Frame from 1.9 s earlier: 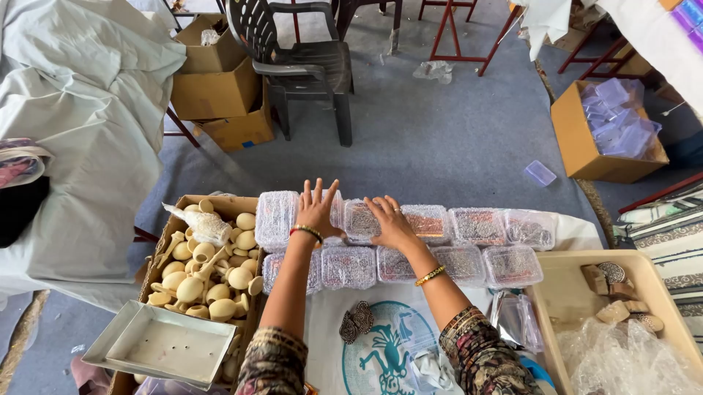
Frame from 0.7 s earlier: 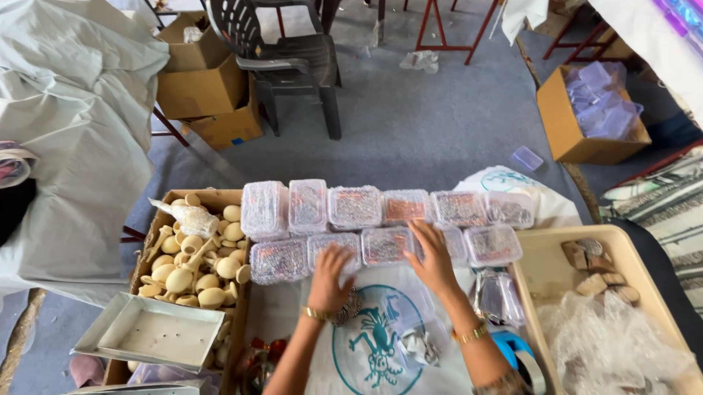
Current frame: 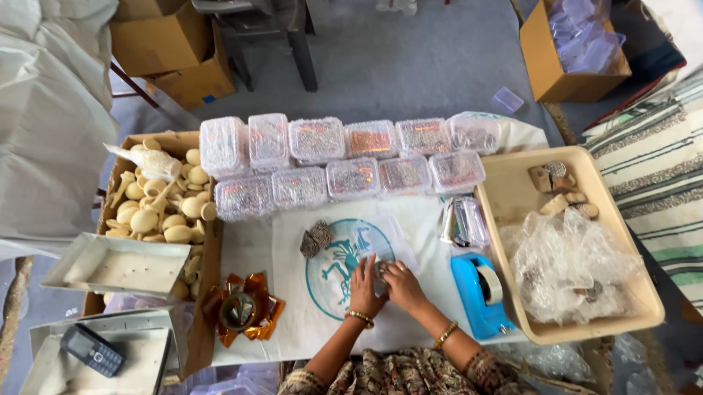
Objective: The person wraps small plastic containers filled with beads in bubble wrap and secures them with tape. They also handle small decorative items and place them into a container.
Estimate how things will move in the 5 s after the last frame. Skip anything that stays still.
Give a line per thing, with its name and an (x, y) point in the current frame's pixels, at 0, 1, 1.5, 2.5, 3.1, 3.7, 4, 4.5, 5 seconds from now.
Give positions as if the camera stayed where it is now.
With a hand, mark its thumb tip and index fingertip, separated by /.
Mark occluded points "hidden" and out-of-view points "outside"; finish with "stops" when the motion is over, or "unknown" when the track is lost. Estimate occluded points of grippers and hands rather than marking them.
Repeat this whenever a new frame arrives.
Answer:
white wiping cloth: (383, 274) (388, 260) (387, 271) (383, 270) (396, 258) (384, 278) (381, 268) (397, 265) (380, 275)
right hand: (387, 284)/(380, 274) (389, 265)/(386, 258) (392, 277)/(388, 266) (378, 274)/(378, 264) (394, 265)/(395, 260) (390, 287)/(381, 286) (383, 271)/(383, 268) (398, 272)/(398, 266) (375, 276)/(372, 259)

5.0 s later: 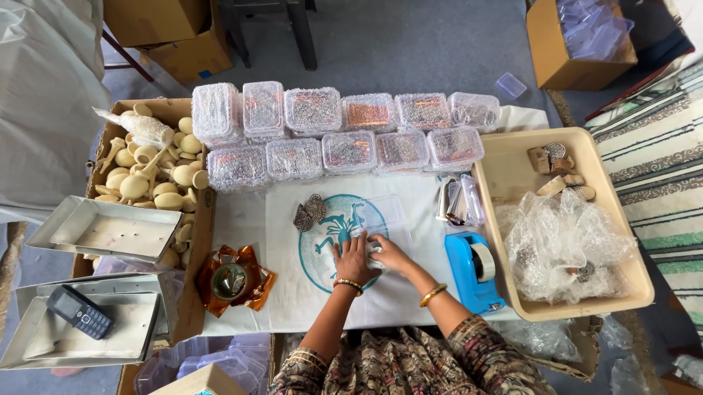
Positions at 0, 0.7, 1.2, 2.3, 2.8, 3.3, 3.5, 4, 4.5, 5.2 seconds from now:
clear plastic box with hinged lid: (377, 228) (367, 229) (369, 225) (381, 228) (389, 232) (384, 219) (376, 221) (364, 210) (383, 221) (380, 249)
white wiping cloth: (377, 253) (367, 210) (370, 204) (410, 207) (407, 237) (399, 211) (384, 220) (400, 219) (397, 204) (379, 243)
left hand: (380, 272)/(363, 230) (385, 267)/(370, 242) (384, 270)/(370, 239) (387, 270)/(378, 240) (390, 268)/(401, 263) (393, 241)/(398, 233) (375, 225)/(380, 215) (350, 220)/(359, 220) (384, 239)/(393, 253) (377, 259)/(382, 235)
right hand: (371, 255)/(369, 238) (367, 228)/(354, 215) (381, 211)/(366, 206) (410, 216)/(406, 203) (407, 231)/(402, 224) (398, 224)/(397, 207) (384, 239)/(381, 220) (399, 236)/(407, 212) (395, 208)/(391, 190) (381, 252)/(376, 227)

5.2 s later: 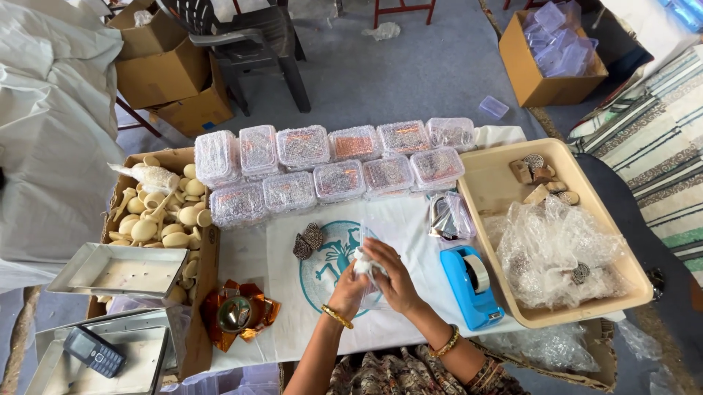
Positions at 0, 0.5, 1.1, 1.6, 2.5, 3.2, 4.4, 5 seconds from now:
clear plastic box with hinged lid: (371, 269) (383, 298) (377, 296) (350, 249) (362, 265) (364, 249) stops
white wiping cloth: (366, 262) (357, 263) (357, 261) (406, 247) (413, 262) stops
left hand: (367, 279)/(373, 255) (390, 314)/(393, 294) (375, 307)/(370, 259) (357, 283)/(348, 232) (349, 293)/(342, 267) (361, 295)/(346, 268) (359, 290)/(342, 267) (355, 291)/(342, 269)
right hand: (369, 271)/(362, 248) (359, 262)/(351, 236) (366, 257)/(353, 233) (415, 248)/(411, 234) (379, 290)/(365, 265) (393, 280)/(398, 257) (380, 278)/(383, 256) (380, 281)/(381, 261)

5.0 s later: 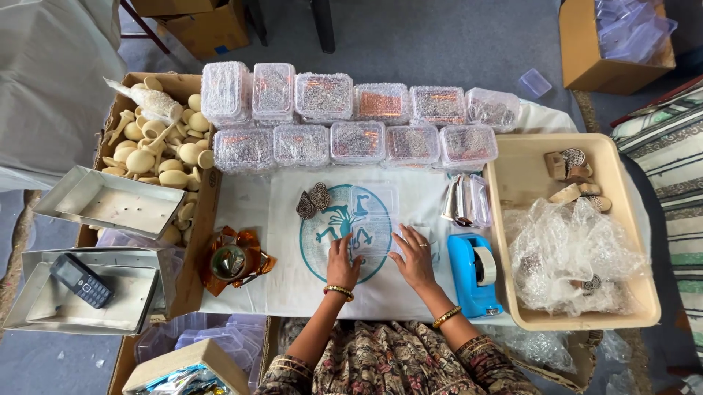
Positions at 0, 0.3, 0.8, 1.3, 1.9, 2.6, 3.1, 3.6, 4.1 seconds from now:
orange foil sheet: hidden hidden hidden hidden (228, 241) (248, 260) (280, 247) (323, 228) (362, 231)
left hand: (360, 258)/(351, 234) (361, 257)/(351, 233) (361, 256)/(350, 233) (291, 272)/(282, 254) (242, 282)/(234, 262) (228, 275)/(227, 254) (242, 264)/(238, 243) (319, 239)/(313, 223) (344, 232)/(345, 226)
right hand: (388, 253)/(393, 233) (388, 253)/(391, 233) (384, 256)/(385, 238) (338, 251)/(334, 240) (243, 234)/(235, 217) (262, 250)/(266, 243) (302, 241)/(302, 240) (342, 234)/(347, 212) (381, 232)/(380, 225)

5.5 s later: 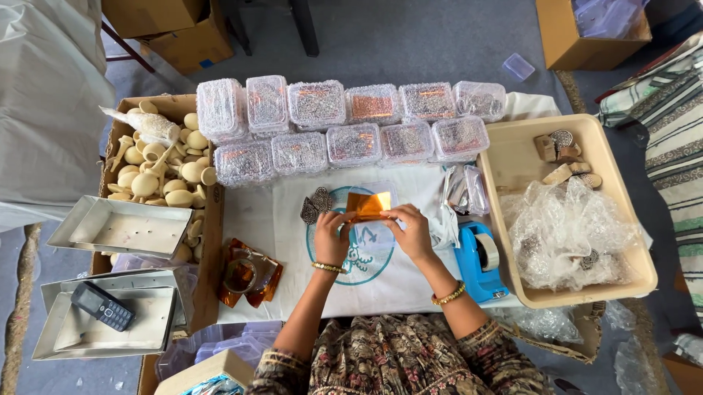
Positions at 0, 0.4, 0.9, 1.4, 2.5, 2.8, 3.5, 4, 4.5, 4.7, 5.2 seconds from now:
orange foil sheet: (368, 206) (375, 214) (380, 242) (376, 236) stops
carved wooden stamp block: (322, 200) (322, 200) (322, 200) (322, 200) (322, 200) (322, 200) (364, 188) (392, 236) stops
leaf-shaped carved wooden stamp block: (310, 211) (310, 211) (310, 211) (310, 211) (310, 211) (310, 211) (310, 211) (310, 211) (310, 211) (313, 210) (358, 217)
left hand: (351, 223)/(353, 214) (359, 226)/(361, 224) (367, 246)/(361, 222) (379, 278)/(376, 249) (379, 268)/(375, 243) (379, 269)/(378, 242) (378, 269)/(376, 242) (376, 270)/(374, 243) (370, 271)/(372, 242) (366, 278)/(367, 252) (350, 285)/(348, 258)
right hand: (384, 222)/(383, 213) (392, 227)/(391, 226) (393, 236)/(395, 233) (388, 228)/(385, 223) (388, 247)/(384, 234) (364, 226)/(359, 218) (357, 202)/(357, 169) (389, 249)/(386, 217) (355, 228)/(348, 206) (317, 224)/(303, 200) (345, 230)/(338, 201)

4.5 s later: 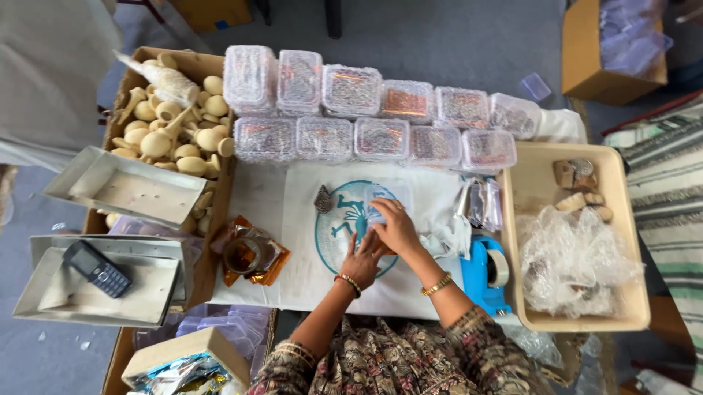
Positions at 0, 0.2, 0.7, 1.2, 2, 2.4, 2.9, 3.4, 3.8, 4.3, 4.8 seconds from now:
clear plastic box with hinged lid: (387, 219) (389, 219) (389, 219) (389, 219) (393, 223) (397, 235) (399, 238) (404, 241) (378, 215) (375, 221) (402, 227)
orange foil sheet: (387, 246) (387, 246) (387, 246) (387, 246) (387, 246) (396, 237) (397, 240) (402, 243) (376, 216) (373, 223) (401, 229)
carved wooden stamp block: (404, 235) (404, 234) (404, 234) (404, 234) (404, 234) (404, 234) (406, 238) (394, 224) (383, 212) (381, 218) (411, 223)
leaf-shaped carved wooden stamp block: (323, 200) (326, 200) (372, 214) (382, 236) (383, 238) (386, 237) (389, 240) (377, 228) (368, 219) (366, 226) (392, 231)
left hand: (378, 271)/(385, 242) (374, 277)/(379, 251) (359, 282)/(361, 255) (364, 272)/(365, 243) (371, 202)/(372, 193) (385, 270)/(386, 252) (382, 262)/(388, 243) (383, 263)/(397, 226) (360, 243)/(367, 203) (372, 244)/(369, 212) (487, 267)/(498, 248)
right hand: (374, 226)/(370, 203) (335, 216)/(325, 189) (364, 226)/(363, 196) (382, 254)/(384, 218) (426, 237)/(432, 220) (409, 250)/(412, 229) (404, 259)/(407, 232) (404, 260)/(407, 234) (442, 271)/(447, 252) (570, 280)/(579, 274) (590, 275)/(602, 273)

